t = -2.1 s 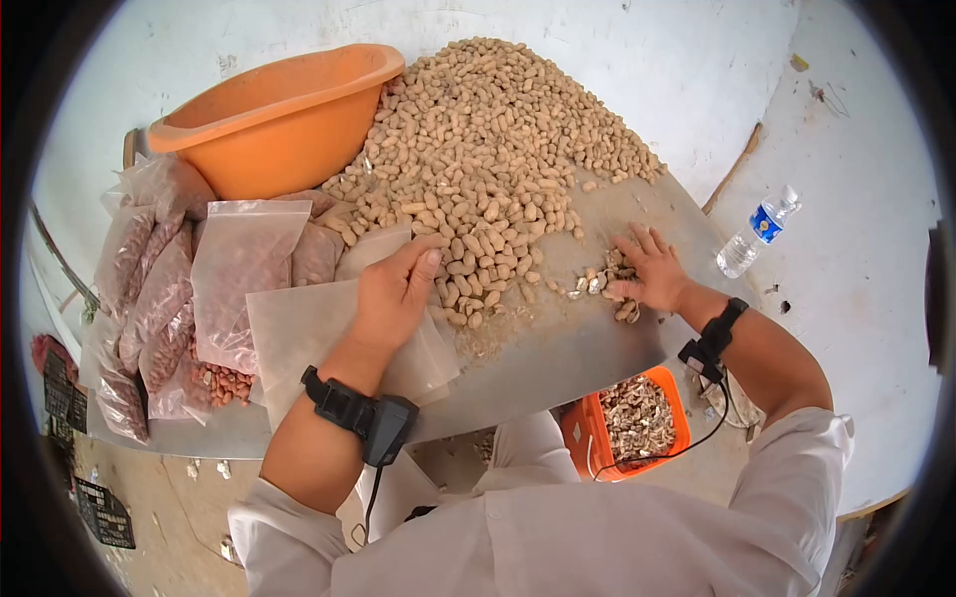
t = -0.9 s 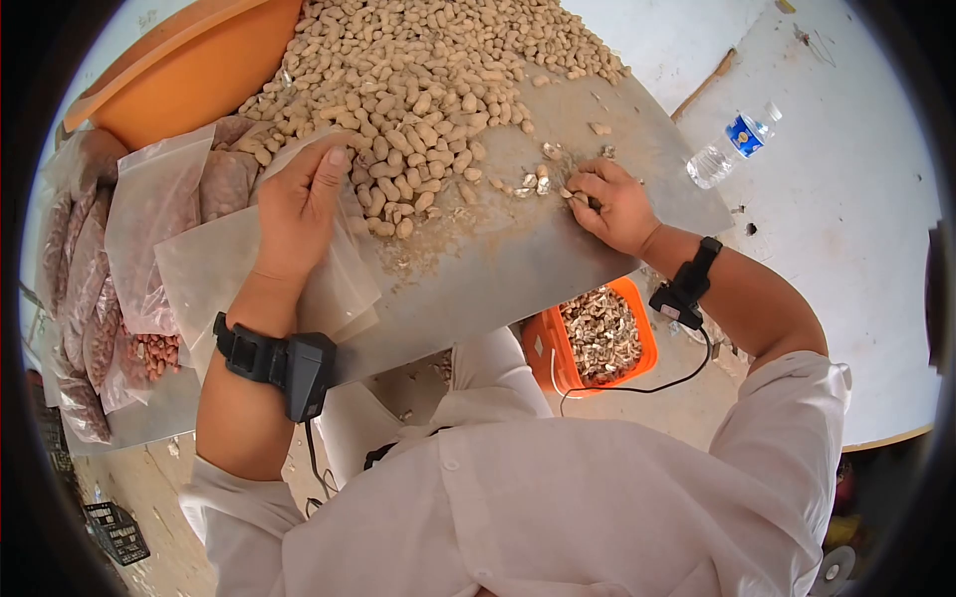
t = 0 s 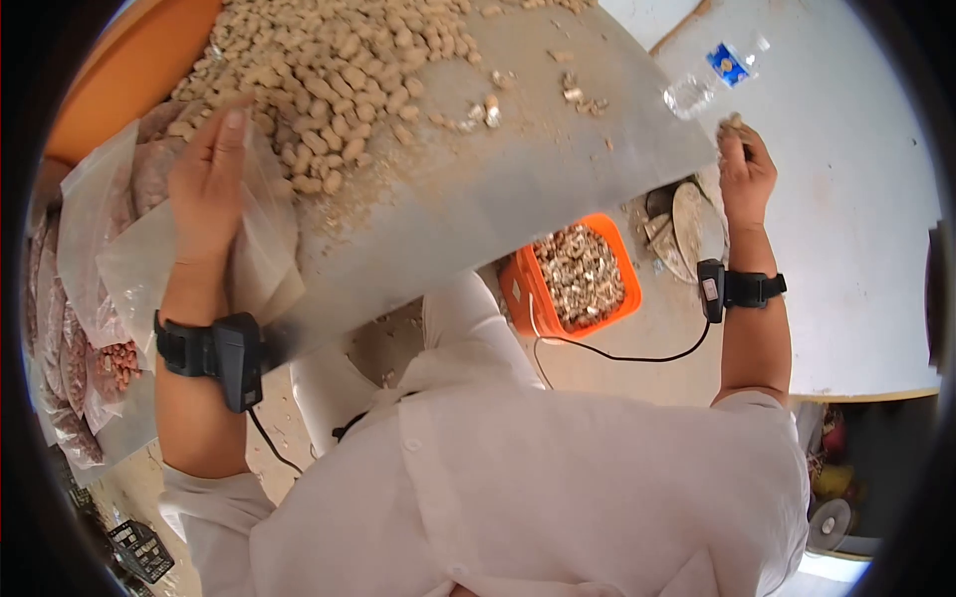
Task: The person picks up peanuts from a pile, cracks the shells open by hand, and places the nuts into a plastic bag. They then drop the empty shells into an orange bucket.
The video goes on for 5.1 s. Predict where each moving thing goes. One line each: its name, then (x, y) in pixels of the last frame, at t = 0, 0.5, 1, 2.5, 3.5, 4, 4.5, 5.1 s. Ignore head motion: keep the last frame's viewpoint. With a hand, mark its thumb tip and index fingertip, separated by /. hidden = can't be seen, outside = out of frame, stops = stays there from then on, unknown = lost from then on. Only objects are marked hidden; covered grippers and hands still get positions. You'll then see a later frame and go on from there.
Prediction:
handful of empty peanut shells: (732, 128) (641, 261) hidden hidden hidden hidden hidden hidden
handful of empty peanut shells: (482, 113) (482, 113) (482, 113) (473, 98) (476, 110) (545, 78) (701, 204) hidden
right hand: (726, 131)/(722, 127) (634, 254)/(636, 258) (680, 235)/(672, 236) (457, 126)/(480, 68) (477, 115)/(481, 100) (537, 74)/(538, 66) (688, 196)/(688, 196) (713, 168)/(710, 162)

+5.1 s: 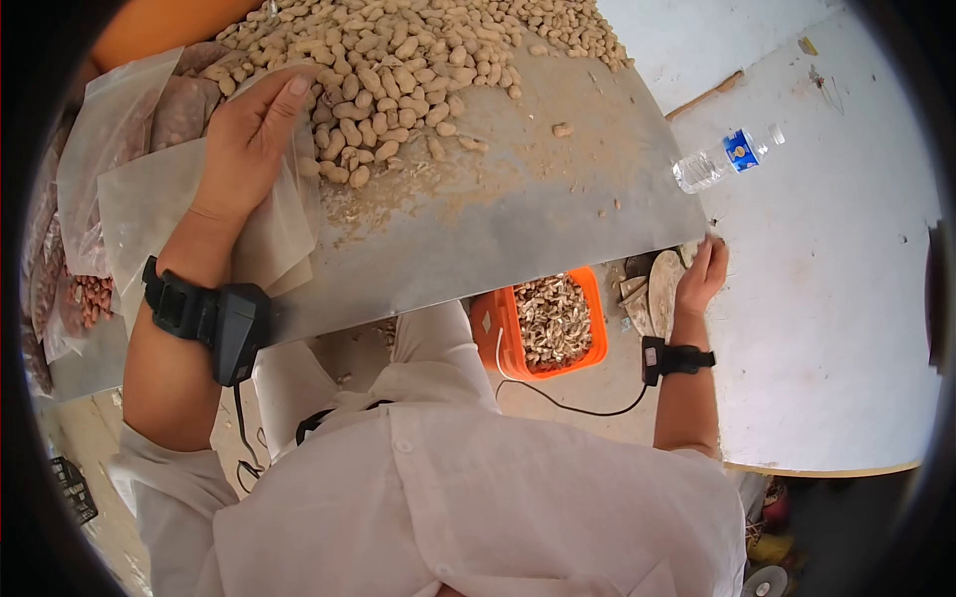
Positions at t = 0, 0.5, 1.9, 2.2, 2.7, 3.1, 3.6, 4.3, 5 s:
peanut pod: hidden hidden hidden (383, 58) (320, 29) (338, 47) (351, 45) (328, 42) (371, 54)
left hand: (302, 83)/(307, 74) (306, 89)/(310, 77) (301, 37)/(324, 54) (307, 57)/(320, 35) (321, 51)/(333, 29) (325, 52)/(346, 43) (343, 60)/(358, 56) (316, 32)/(332, 56) (353, 70)/(362, 41)
right hand: (706, 243)/(704, 237) (581, 149)/(573, 141) (417, 84)/(405, 73) (408, 78)/(396, 63) (336, 14)/(344, 22) (353, 37)/(356, 32) (365, 25)/(352, 14) (346, 33)/(323, 30) (393, 39)/(366, 51)

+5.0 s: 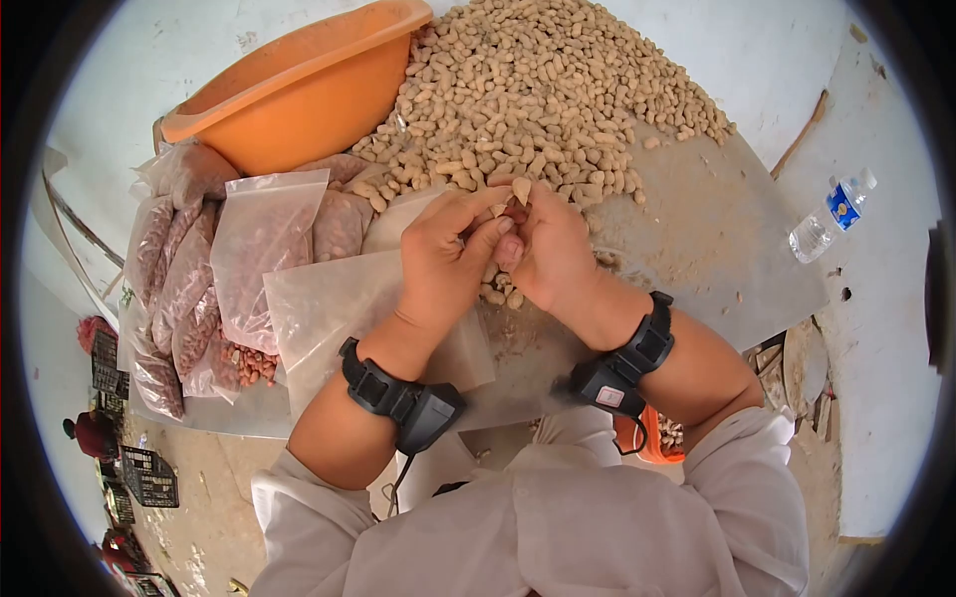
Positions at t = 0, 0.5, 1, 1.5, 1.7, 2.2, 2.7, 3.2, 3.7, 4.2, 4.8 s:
peanut pod: (511, 199) (439, 184) (431, 217) hidden hidden hidden hidden hidden hidden hidden hidden
peanut pod: hidden hidden (520, 209) (476, 188) (473, 195) (473, 208) (469, 206) (472, 182) (503, 187) (487, 183) (422, 187)
left hand: (499, 217)/(502, 190) (425, 185)/(437, 177) (423, 182)/(432, 189) (474, 197)/(484, 196) (462, 193)/(474, 193) (466, 192)/(476, 205) (456, 189)/(468, 208) (458, 188)/(473, 196) (490, 206)/(492, 191) (459, 194)/(472, 185) (410, 183)/(423, 173)
right hand: (525, 179)/(505, 193) (533, 178)/(520, 164) (521, 228)/(524, 208) (500, 205)/(490, 187) (493, 212)/(487, 203) (476, 218)/(484, 223) (475, 216)/(483, 218) (484, 193)/(477, 209) (518, 183)/(506, 199) (519, 182)/(510, 188) (515, 223)/(516, 204)

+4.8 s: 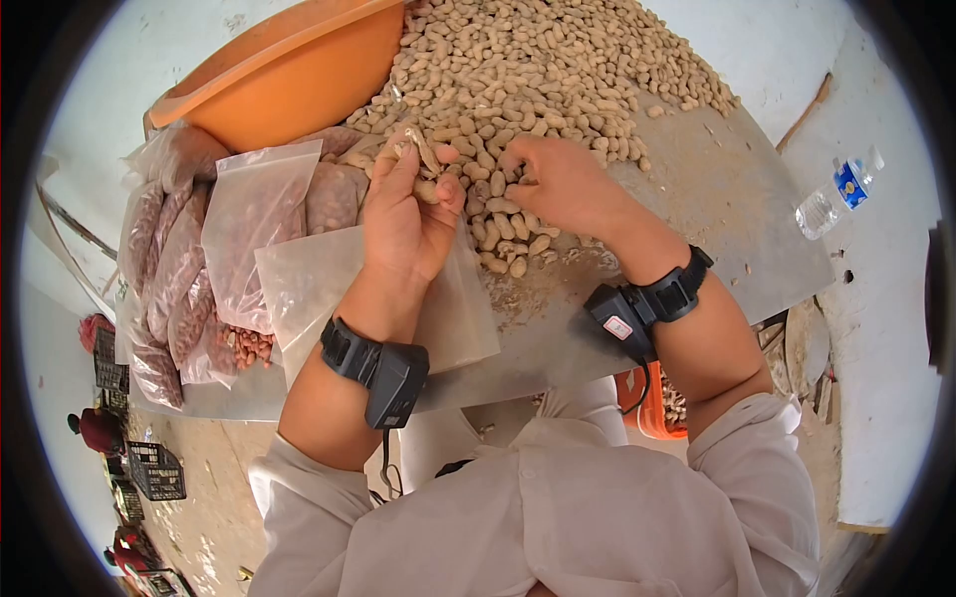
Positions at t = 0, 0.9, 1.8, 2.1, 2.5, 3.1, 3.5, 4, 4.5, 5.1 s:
peanut pod: (511, 176) (478, 149) (473, 162) (475, 159) (496, 158) (501, 151) (514, 160) (516, 170) (434, 140) (345, 130)
clear plastic zip bag: (379, 197) (379, 197) (379, 197) (379, 197) (379, 197) (379, 197) (379, 197) (379, 197) (395, 210) (414, 225)
left hand: (405, 147)/(418, 137) (467, 153)/(472, 144) (479, 168)/(485, 165) (477, 162)/(484, 171) (491, 166)/(500, 161) (492, 170)/(486, 143) (505, 190)/(506, 148) (517, 202)/(521, 159) (429, 145)/(437, 138) (321, 137)/(345, 134)
right hand: (516, 188)/(517, 169) (499, 147)/(495, 155) (483, 164)/(459, 167) (493, 156)/(458, 154) (509, 146)/(491, 161) (517, 134)/(502, 163) (525, 143)/(508, 157) (522, 141)/(510, 158) (493, 163)/(484, 175) (438, 239)/(435, 240)

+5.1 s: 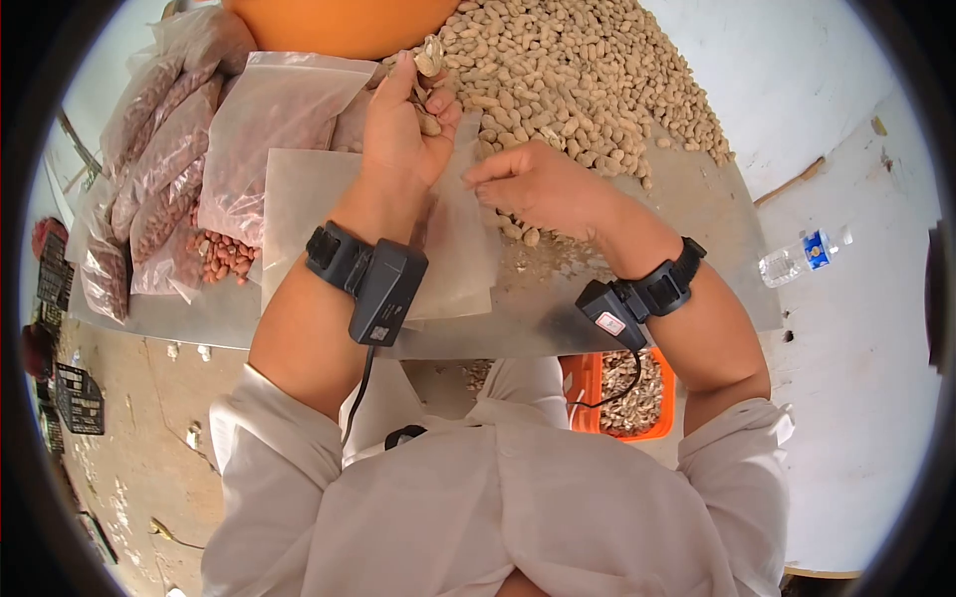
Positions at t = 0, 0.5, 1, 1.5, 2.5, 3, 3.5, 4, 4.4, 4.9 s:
peanut pod: (430, 58) (415, 54) (547, 154) (567, 201) hidden hidden hidden hidden hidden hidden
peanut pod: hidden hidden hidden hidden hidden hidden (525, 192) (567, 150) (555, 145) (548, 152)
clear plastic zip bag: (465, 167) (451, 172) (423, 137) stops
left hand: (404, 56)/(428, 62) (386, 51)/(409, 58) (553, 161)/(558, 140) (590, 216)/(605, 138) (570, 190)/(586, 138) (543, 156)/(553, 135) (533, 146)/(544, 127) (550, 153)/(556, 130) (563, 152)/(569, 137) (548, 155)/(547, 158)
right hand: (482, 187)/(472, 189) (449, 142)/(437, 156) (580, 128)/(524, 122) (581, 179)/(574, 168) (690, 368)/(686, 369) (619, 262)/(611, 247) (537, 194)/(540, 195) (577, 145)/(573, 148) (577, 151)/(570, 144) (557, 165)/(551, 143)

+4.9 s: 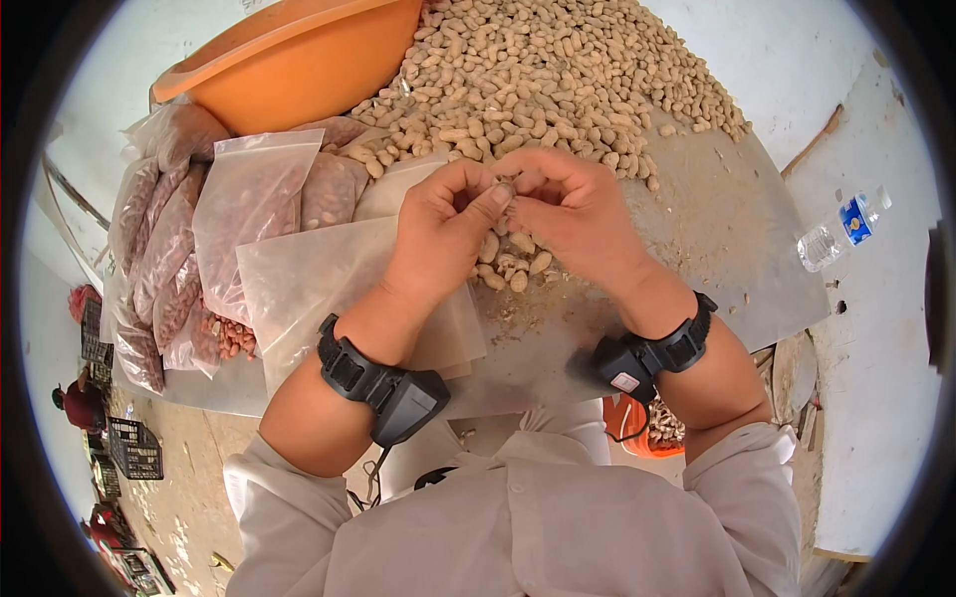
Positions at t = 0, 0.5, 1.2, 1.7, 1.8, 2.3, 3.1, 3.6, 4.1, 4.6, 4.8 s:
peanut pod: (505, 187) (508, 175) (509, 188) (524, 214) (533, 227) (538, 284) (538, 284) (538, 284) (538, 284) (538, 284) hidden
peanut pod: hidden hidden hidden hidden hidden (601, 155) (492, 175) (510, 172) (534, 163) (512, 203) (537, 268)
left hand: (503, 192)/(503, 196) (495, 178)/(501, 178) (502, 195)/(514, 170) (520, 215)/(527, 189) (531, 234)/(541, 208) (533, 232)/(541, 201) (496, 179)/(509, 174) (501, 179)/(511, 194) (513, 193)/(527, 172) (511, 214)/(526, 187) (528, 262)/(548, 250)
right hand: (510, 204)/(499, 180) (523, 181)/(520, 169) (528, 175)/(507, 175) (596, 156)/(595, 149) (614, 168)/(615, 156) (614, 167)/(617, 153) (515, 192)/(522, 201) (527, 186)/(532, 215) (538, 168)/(523, 187) (563, 175)/(555, 196) (584, 210)/(586, 213)

